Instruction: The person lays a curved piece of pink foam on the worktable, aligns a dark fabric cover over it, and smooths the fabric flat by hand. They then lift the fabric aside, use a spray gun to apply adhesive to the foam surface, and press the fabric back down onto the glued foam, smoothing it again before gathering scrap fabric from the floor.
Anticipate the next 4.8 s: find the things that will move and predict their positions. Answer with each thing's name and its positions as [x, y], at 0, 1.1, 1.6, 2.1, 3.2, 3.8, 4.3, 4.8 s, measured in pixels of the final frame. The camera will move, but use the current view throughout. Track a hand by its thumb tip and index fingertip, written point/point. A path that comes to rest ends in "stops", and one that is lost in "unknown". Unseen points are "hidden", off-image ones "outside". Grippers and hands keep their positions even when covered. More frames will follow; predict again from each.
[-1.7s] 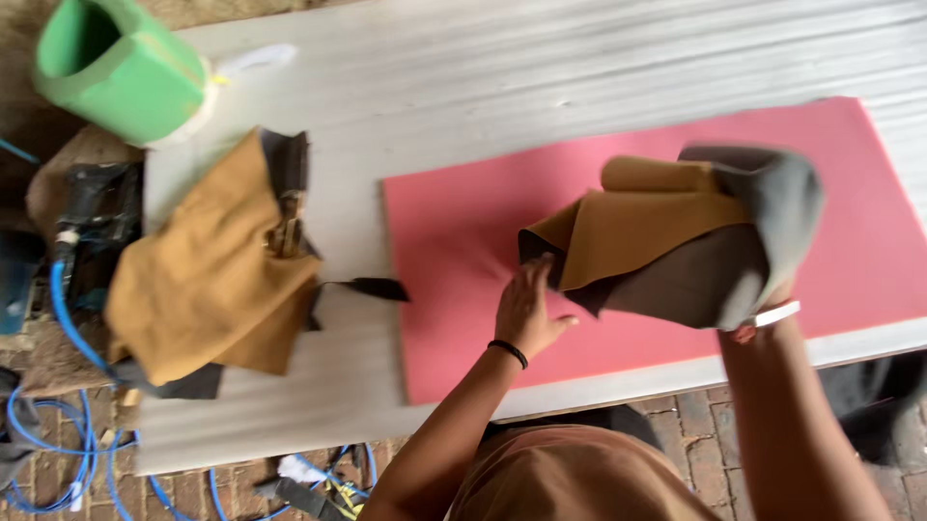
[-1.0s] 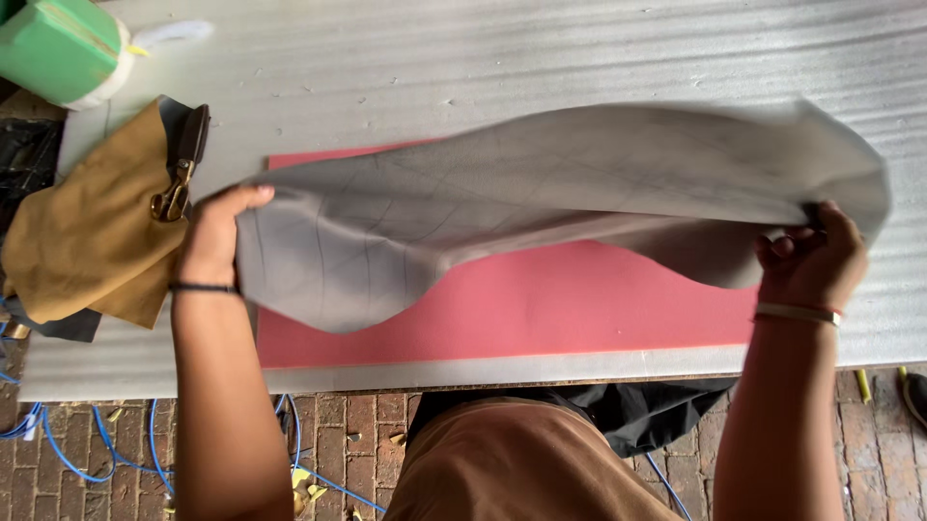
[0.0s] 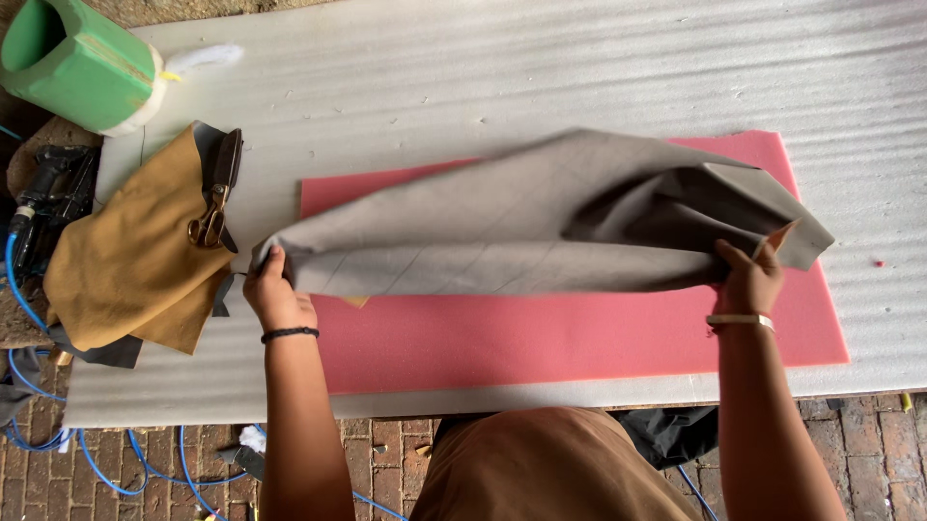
dark grey fabric cover with tan reverse: [543, 224] [452, 149] [631, 138] [594, 231] [545, 250] [478, 243] [516, 271] [523, 279]
left hand: [277, 244]/[272, 237] [467, 211]/[482, 184] [488, 267]/[492, 264] [333, 245]/[305, 214] [260, 296]/[251, 318] [210, 272]/[216, 302] [282, 323]/[277, 332] [272, 339]/[266, 344]
right hand: [719, 238]/[733, 223] outside unknown

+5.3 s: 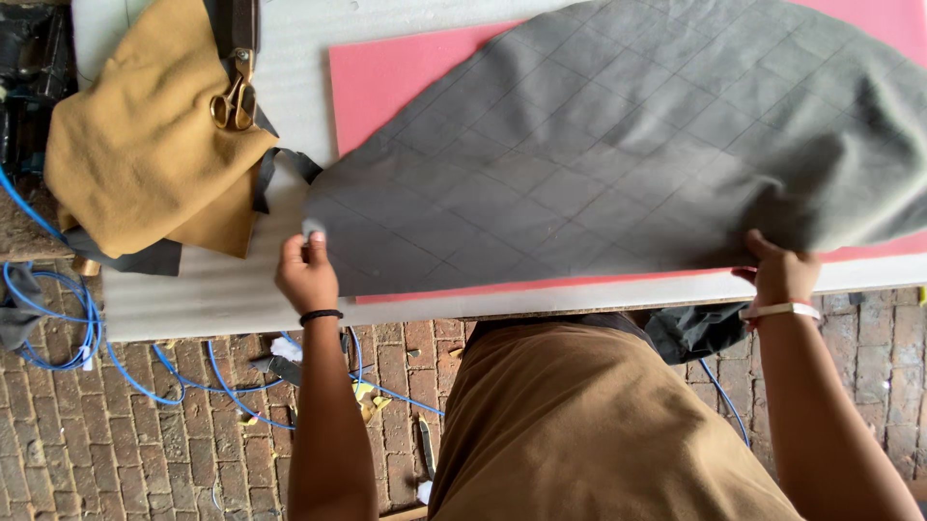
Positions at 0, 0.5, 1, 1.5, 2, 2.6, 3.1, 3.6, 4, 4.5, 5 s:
dark grey fabric cover with tan reverse: [623, 152] [578, 159] [612, 188] [642, 184] [652, 179] [652, 168] [661, 181] [647, 180] [664, 177] [676, 180] [662, 172]
left hand: [318, 229]/[310, 235] [326, 247]/[309, 241] [619, 235]/[609, 185] [585, 231]/[577, 184] [611, 225]/[583, 181] [549, 191]/[520, 155] [672, 63]/[641, 7] [551, 167]/[508, 133] [671, 183]/[662, 130] [724, 134]/[733, 70] [676, 87]/[644, 34]
right hand: [754, 230]/[765, 228] [720, 238]/[729, 241] [792, 253]/[779, 249] [915, 256]/[919, 266] outside outside/[921, 228] outside/[921, 239] [926, 233]/[917, 238] outside/[919, 229] outside/[917, 232] outside/[924, 226]

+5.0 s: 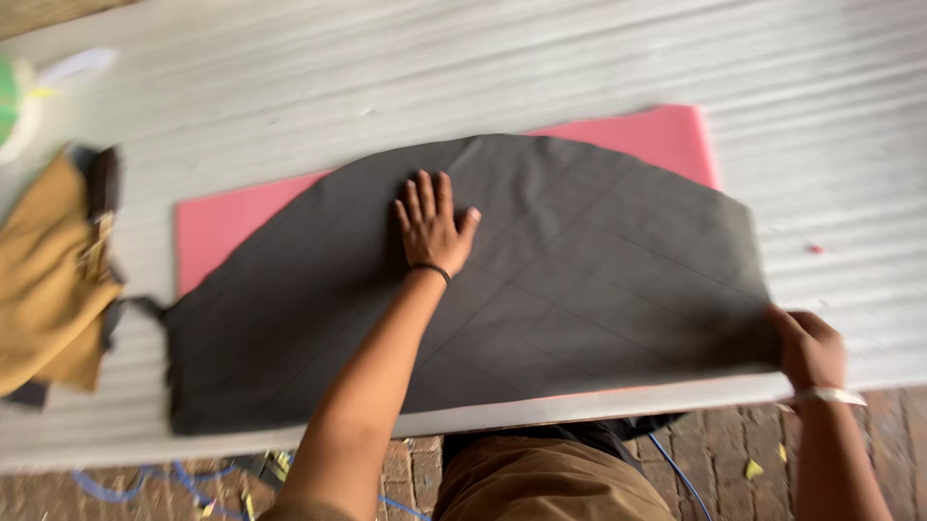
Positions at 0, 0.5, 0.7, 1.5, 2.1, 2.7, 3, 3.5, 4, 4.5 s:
dark grey fabric cover with tan reverse: [478, 282] [463, 296] [460, 285] [460, 285] [392, 281] [391, 270] [446, 300] stops
left hand: [478, 205]/[440, 164] [684, 319]/[687, 260] [638, 327]/[649, 276] [343, 353]/[301, 337] [226, 383]/[192, 382] [177, 323]/[161, 315] [246, 299]/[226, 277] [294, 325]/[280, 290] [326, 322]/[301, 287] [521, 414]/[529, 369]
right hand: [767, 306]/[769, 314] [769, 315]/[799, 324] [672, 337]/[707, 300] [482, 287]/[485, 238] [404, 299]/[414, 248] [305, 354]/[287, 307] [303, 353]/[294, 306] [357, 339]/[377, 292] [558, 343]/[616, 317] [602, 368]/[634, 328]

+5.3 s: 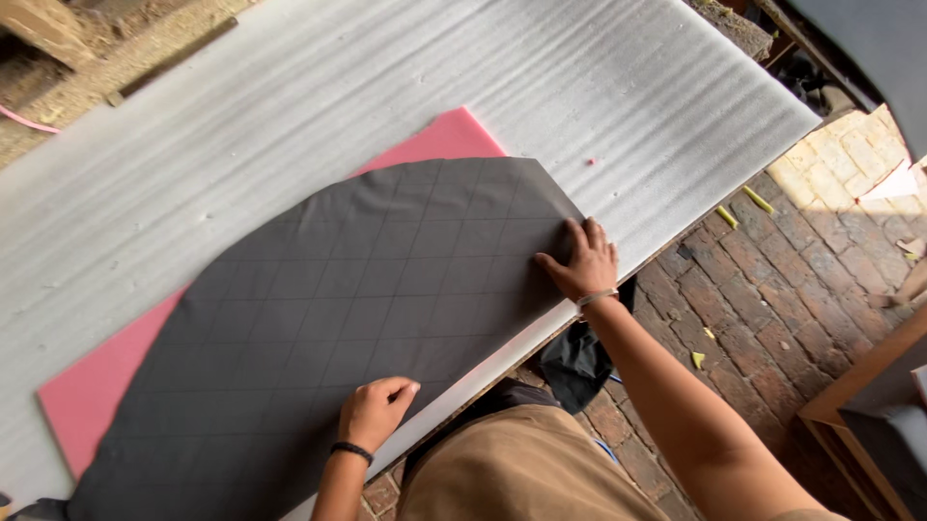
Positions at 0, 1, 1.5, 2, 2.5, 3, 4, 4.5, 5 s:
dark grey fabric cover with tan reverse: [333, 333] [369, 179] [392, 214] [378, 274] stops
large pink foam sheet: [98, 388] [422, 206] [118, 264] [152, 305] stops
long thin metal blade: [174, 61] [174, 61] [174, 61] [174, 61] [174, 61] [174, 61] [197, 116] [215, 236] [243, 296]
left hand: [411, 385]/[411, 379] [292, 391]/[268, 359] [303, 363]/[311, 343] [289, 460]/[287, 441] outside [115, 309]/[106, 303] [184, 193]/[183, 197] [296, 319]/[287, 315] [257, 362]/[207, 365]
right hand: [532, 255]/[563, 212] outside [582, 109]/[584, 105] [487, 193]/[496, 161] [250, 396]/[216, 366] [286, 262]/[284, 218] [287, 239]/[293, 196] [274, 310]/[265, 299] [250, 245]/[255, 248]

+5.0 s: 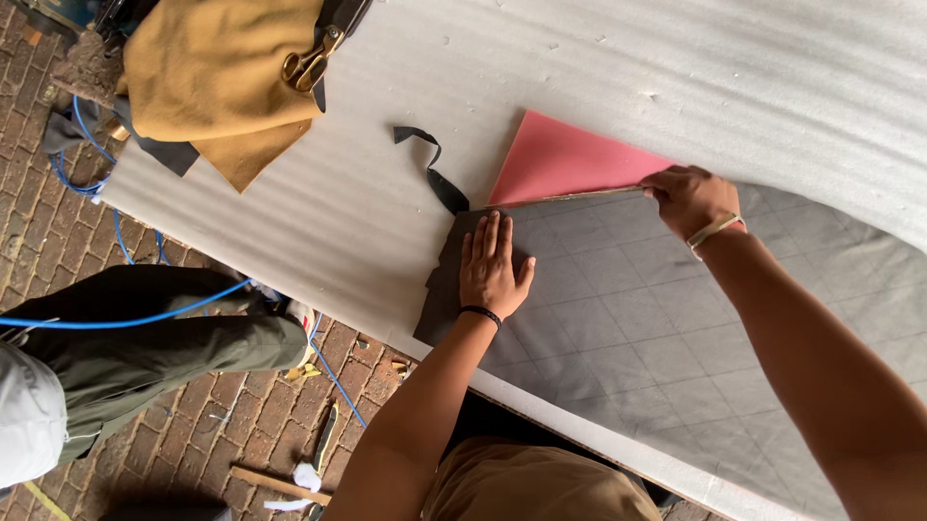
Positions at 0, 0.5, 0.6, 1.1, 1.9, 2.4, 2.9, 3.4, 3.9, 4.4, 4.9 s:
long thin metal blade: [572, 195] [578, 189] [566, 195] [625, 194] outside outside outside outside outside outside outside
left hand: [531, 258]/[505, 216] [527, 257]/[503, 214] [526, 259]/[503, 215] [520, 266]/[499, 223] [633, 311]/[631, 261] [914, 355]/[918, 295] [902, 354]/[913, 297] outside outside outside outside
right hand: [648, 185]/[640, 187] [656, 164]/[632, 163] [656, 170]/[624, 170] [730, 180]/[704, 172] outside outside outside outside outside outside outside

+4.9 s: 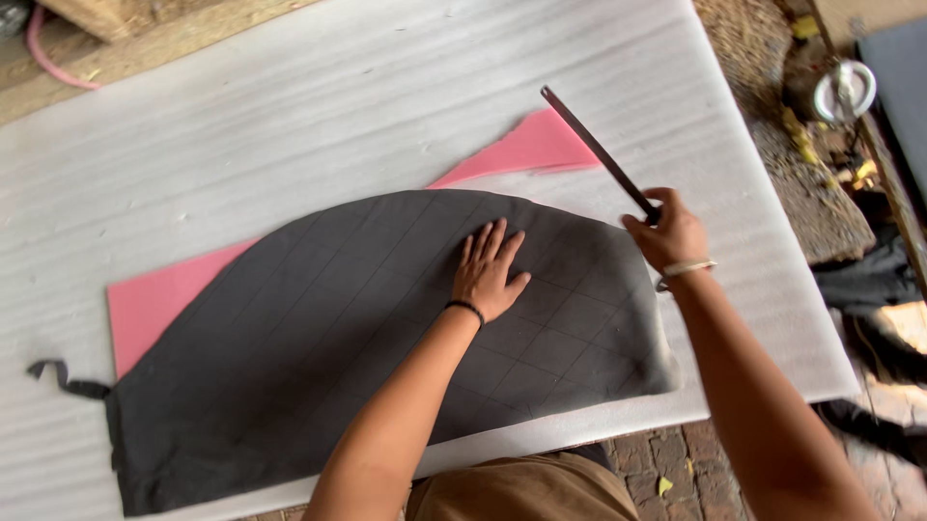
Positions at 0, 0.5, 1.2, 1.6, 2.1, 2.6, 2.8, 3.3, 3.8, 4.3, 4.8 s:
dark grey fabric cover with tan reverse: [406, 333] [406, 333] [406, 333] [406, 333] [406, 333] [406, 333] [406, 333] [406, 333] [406, 333] [405, 311] [463, 286]
long thin metal blade: [598, 152] [545, 83] hidden hidden outside outside outside [564, 389] [233, 274] [182, 202] [182, 202]
smaller triangular pink foam offcut: [529, 149] [455, 145] outside outside outside outside outside outside outside outside outside
larger triangular pink foam offcut: [162, 301] [162, 301] [157, 297] [26, 265] [345, 447] outside outside [330, 450] outside outside outside
left hand: [527, 277]/[519, 230] [366, 340]/[334, 314] [187, 291]/[163, 258] [45, 257]/[12, 253] [361, 437]/[344, 418] outside outside [323, 421]/[319, 411] outside [154, 454]/[132, 463] [370, 360]/[356, 364]
right hand: [631, 216]/[656, 194] [558, 138]/[576, 131] unknown

